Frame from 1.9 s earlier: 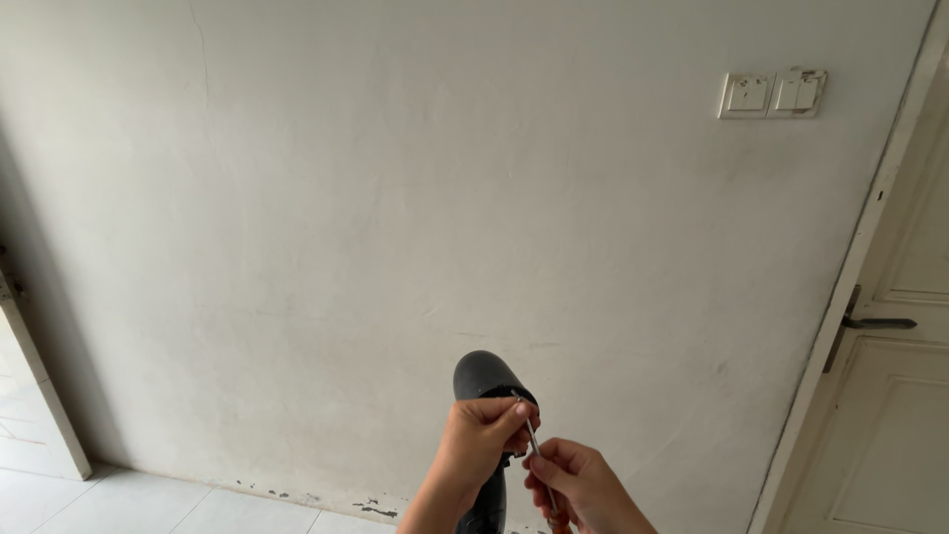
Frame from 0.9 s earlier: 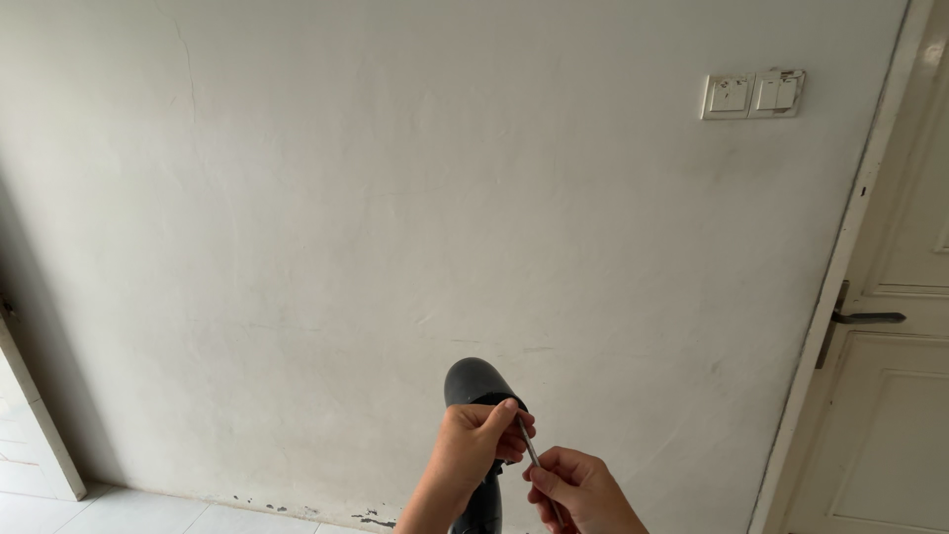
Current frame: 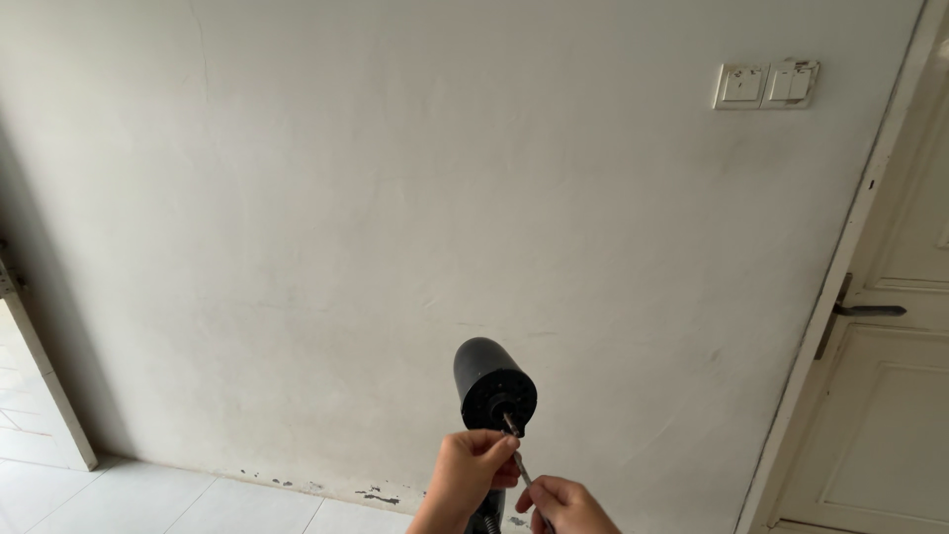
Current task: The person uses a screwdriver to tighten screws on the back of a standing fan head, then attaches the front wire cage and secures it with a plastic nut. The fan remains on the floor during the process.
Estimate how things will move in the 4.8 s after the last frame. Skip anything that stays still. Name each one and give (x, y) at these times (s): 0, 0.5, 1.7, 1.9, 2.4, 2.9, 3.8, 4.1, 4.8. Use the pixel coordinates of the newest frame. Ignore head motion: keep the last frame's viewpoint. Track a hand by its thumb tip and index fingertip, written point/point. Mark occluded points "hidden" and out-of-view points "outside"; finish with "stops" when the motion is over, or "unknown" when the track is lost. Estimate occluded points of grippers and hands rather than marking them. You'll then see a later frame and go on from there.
screwdriver with orange handle: (535, 500) (525, 518) (532, 489) (532, 483) (528, 481) (529, 476) (532, 481) (531, 487) (522, 477)
left hand: (512, 436)/(518, 453) (497, 441)/(502, 457) (499, 425)/(512, 428) (501, 420)/(513, 420) (497, 419)/(512, 419) (495, 424)/(509, 421) (500, 437)/(516, 435) (500, 439)/(513, 445) (500, 447)/(494, 462)
right hand: (532, 482)/(523, 511) outside/(515, 515) (529, 508)/(518, 494) (526, 497)/(515, 482) (520, 483)/(509, 484) (529, 499)/(518, 480) (523, 474)/(511, 491) (527, 469)/(518, 485) (525, 486)/(534, 498)

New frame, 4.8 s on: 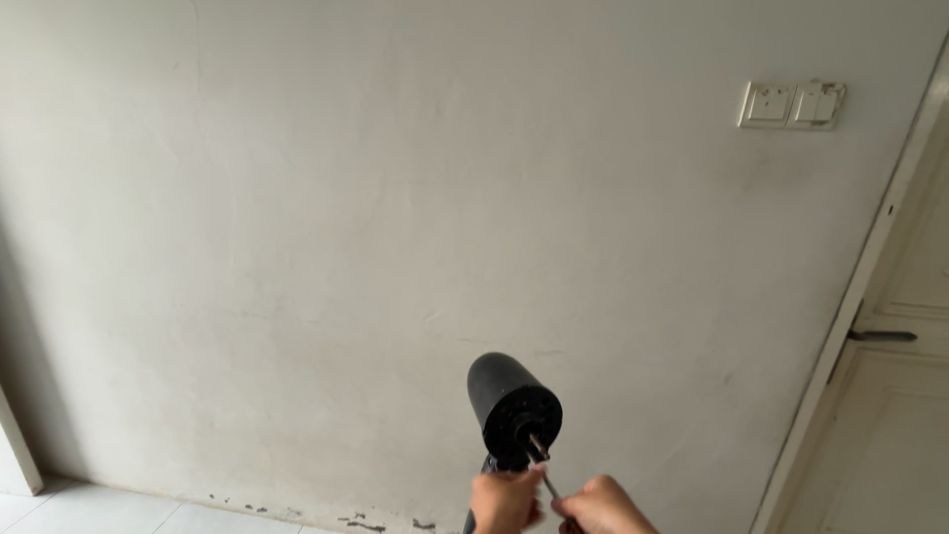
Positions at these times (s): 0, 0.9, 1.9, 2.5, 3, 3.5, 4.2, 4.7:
screwdriver with orange handle: (556, 497) (569, 506) (562, 512) (562, 509) (570, 505) (570, 514) (563, 531) (566, 515)
left hand: (532, 464)/(525, 481) (522, 403)/(541, 395) (526, 414)/(549, 398) (517, 420)/(550, 399) (516, 423)/(548, 403) stops
right hand: (558, 506)/(568, 520) (548, 492)/(562, 505) (554, 492)/(542, 506) (558, 494)/(550, 508) (558, 486)/(551, 491) (547, 484)/(552, 494) (538, 481)/(550, 495) (549, 492)/(539, 488)

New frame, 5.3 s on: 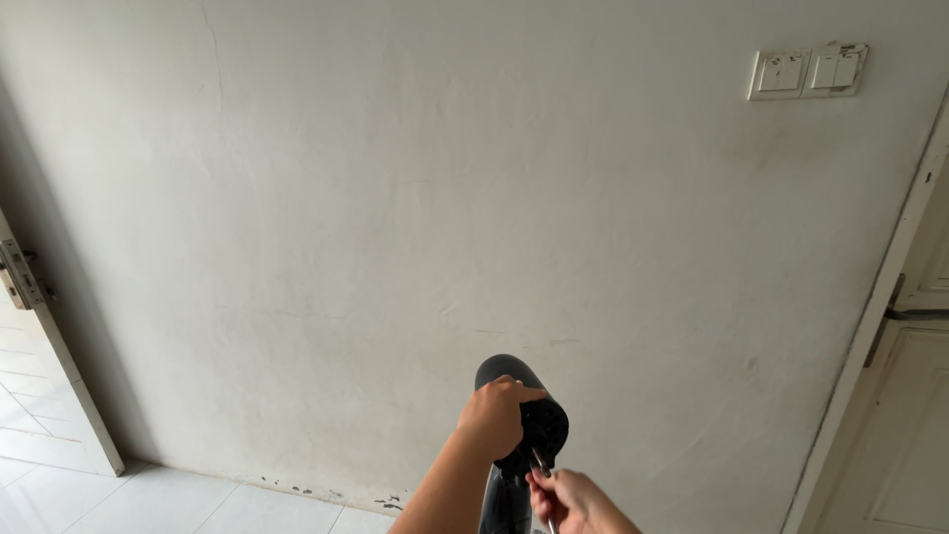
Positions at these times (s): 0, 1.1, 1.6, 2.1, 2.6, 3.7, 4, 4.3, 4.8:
screwdriver with orange handle: (550, 519) (550, 516) (549, 514) (552, 517) (549, 510) (555, 418) (587, 403) (607, 416) (578, 461)
left hand: (503, 419)/(541, 396) (501, 414)/(538, 395) (501, 414)/(539, 396) (502, 414)/(541, 396) (504, 414)/(537, 395) (551, 399)/(548, 414) (519, 426)/(529, 380) (506, 451)/(545, 385) (473, 392)/(517, 355)
right hand: (542, 477)/(534, 482) (536, 469)/(537, 472) (533, 466)/(525, 467) (540, 478)/(537, 468) (535, 467)/(524, 466) (550, 416)/(550, 433) (591, 437)/(590, 429) (618, 450)/(620, 444) (600, 489)/(601, 471)

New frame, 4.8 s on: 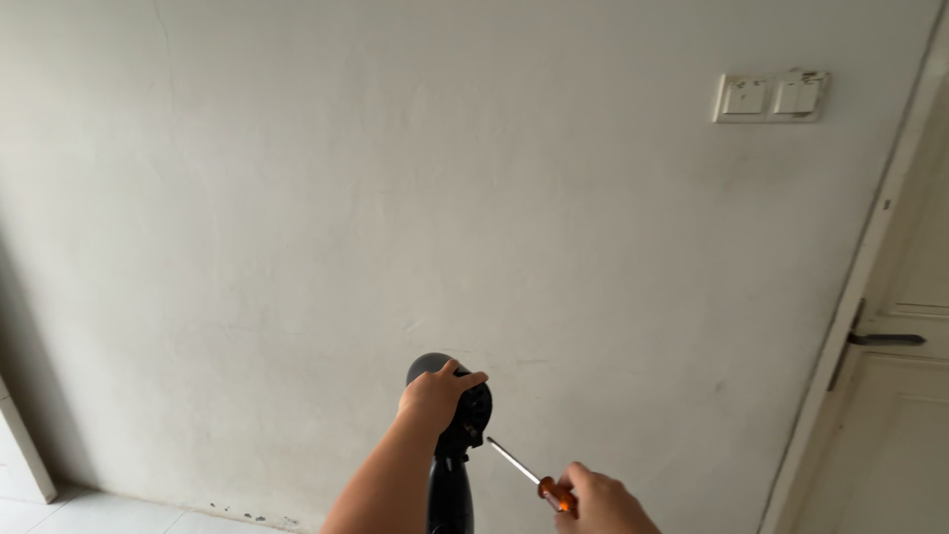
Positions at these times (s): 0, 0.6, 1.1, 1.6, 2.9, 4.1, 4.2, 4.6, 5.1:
screwdriver with orange handle: (543, 484) (499, 454) (496, 452) (496, 451) (499, 462) (510, 436) (512, 434) (513, 439) (518, 439)
left hand: (437, 411)/(483, 371) (441, 394)/(484, 361) (439, 392)/(483, 362) (438, 396)/(482, 364) (443, 395)/(481, 359) (444, 427)/(485, 375) stops
right hand: (565, 514)/(566, 494) (510, 476)/(523, 467) (508, 478)/(518, 459) (514, 478)/(520, 475) (508, 481)/(519, 490) (529, 455)/(524, 450) (530, 459)/(524, 451) (534, 463)/(527, 459) (538, 463)/(533, 463)

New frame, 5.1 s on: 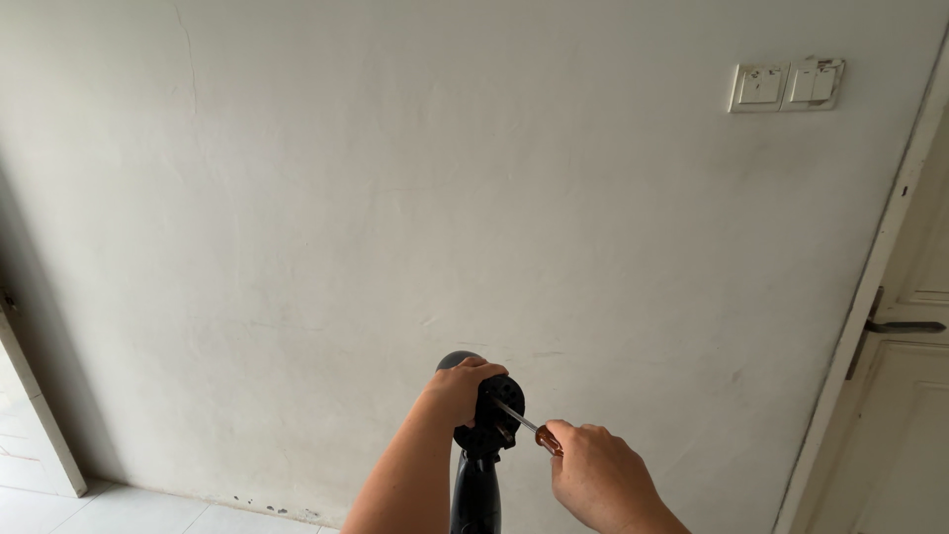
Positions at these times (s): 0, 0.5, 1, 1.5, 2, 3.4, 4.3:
screwdriver with orange handle: (541, 433) (539, 433) (523, 454) (533, 451) (532, 439) (546, 468) (553, 472)
left hand: (462, 426)/(501, 376) (462, 426)/(501, 375) (461, 405)/(498, 377) (463, 397)/(498, 375) (480, 367)/(452, 358) (495, 380)/(458, 363) (495, 381)/(456, 364)
right hand: (562, 457)/(556, 457) (562, 457)/(554, 445) (531, 466)/(533, 486) (540, 477)/(551, 472) (568, 466)/(563, 453) (553, 481)/(560, 481) (573, 488)/(574, 467)

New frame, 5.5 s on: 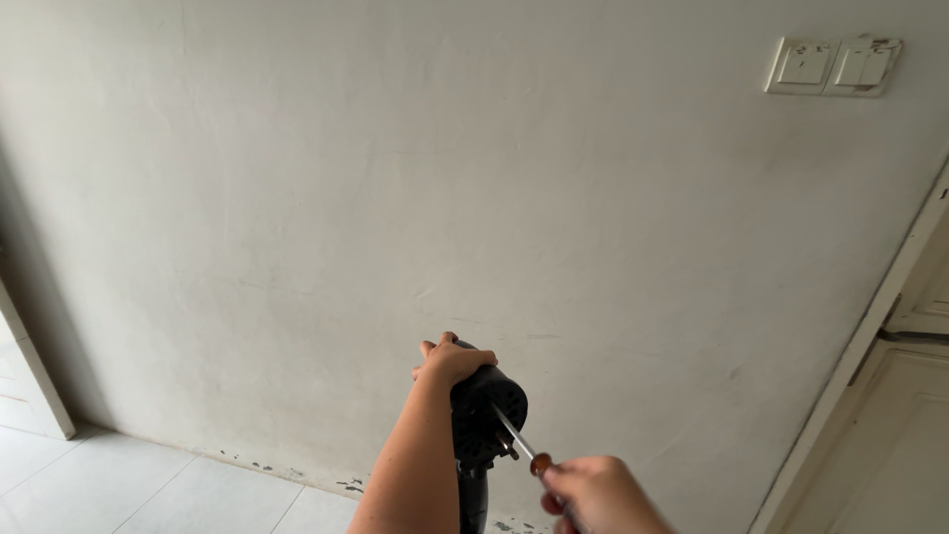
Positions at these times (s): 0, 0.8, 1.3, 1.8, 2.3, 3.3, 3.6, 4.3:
screwdriver with orange handle: (537, 461) (539, 470) (551, 459) (540, 468) (544, 471) (546, 458) (558, 461) (556, 477)
right hand: (555, 476)/(553, 487) (547, 480)/(551, 476) (576, 482)/(582, 486) (553, 478)/(566, 487) (548, 498)/(560, 487) (564, 462)/(556, 488) (565, 470)/(570, 494) (570, 512)/(571, 484)

